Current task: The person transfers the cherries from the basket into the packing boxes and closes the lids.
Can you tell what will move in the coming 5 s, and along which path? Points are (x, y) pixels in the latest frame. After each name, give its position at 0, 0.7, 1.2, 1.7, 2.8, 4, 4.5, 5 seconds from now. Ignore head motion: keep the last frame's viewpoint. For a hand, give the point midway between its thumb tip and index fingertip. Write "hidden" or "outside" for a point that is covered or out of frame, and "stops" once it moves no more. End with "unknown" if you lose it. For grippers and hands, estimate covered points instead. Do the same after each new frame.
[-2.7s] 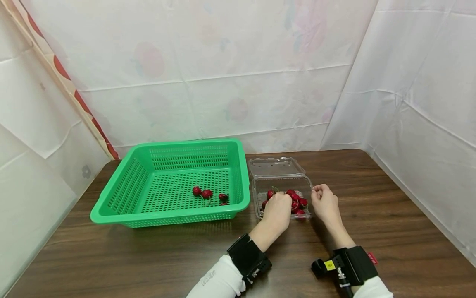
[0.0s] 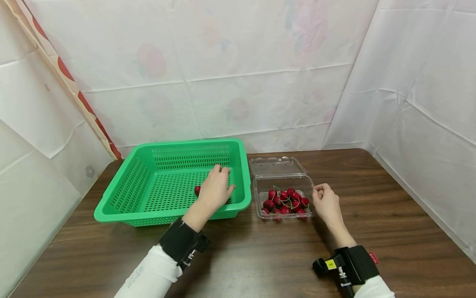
small bunch of red cherries: hidden hidden hidden hidden (228, 196) (230, 178) (234, 171) (251, 173)
pair of dark red cherries: (198, 190) (198, 190) (198, 190) (198, 190) (199, 191) (206, 179) (211, 181) (211, 181)
left hand: (226, 180) (225, 191) (224, 197) (222, 203) (223, 200) (228, 177) (233, 177) (250, 182)

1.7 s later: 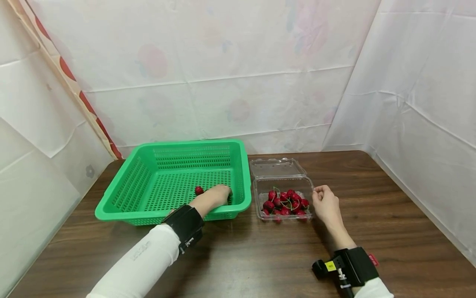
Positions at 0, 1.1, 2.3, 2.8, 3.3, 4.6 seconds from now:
small bunch of red cherries: hidden (228, 196) (231, 179) (234, 172) (251, 173) (280, 193)
pair of dark red cherries: (199, 191) (200, 190) (206, 179) (211, 181) stops
left hand: (222, 204) (223, 201) (229, 178) (233, 177) (250, 183) (278, 201)

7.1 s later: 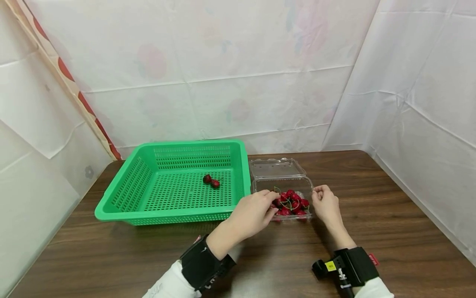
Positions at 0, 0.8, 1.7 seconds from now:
left hand: (273, 205) (253, 192) unknown

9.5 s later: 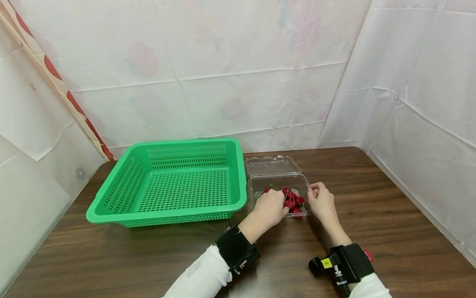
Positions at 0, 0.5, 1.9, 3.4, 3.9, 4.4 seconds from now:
clear plastic clamshell box: (277, 188) (277, 188) (291, 206) (299, 204) stops
left hand: (278, 210) (279, 209) (258, 180) stops
right hand: (304, 189) (305, 190) (323, 204) (327, 209) (326, 205) (330, 165)

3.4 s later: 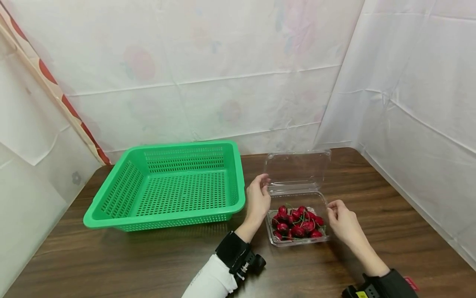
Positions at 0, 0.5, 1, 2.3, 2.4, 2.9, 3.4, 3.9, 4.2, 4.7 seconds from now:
left hand: (261, 181) (259, 182) (259, 182) (274, 181) (272, 186) (264, 213) (258, 233) stops
right hand: (324, 208) (324, 204) (327, 166) (328, 178) (330, 182) (324, 211) (320, 228) (324, 218) (324, 212) (321, 222)

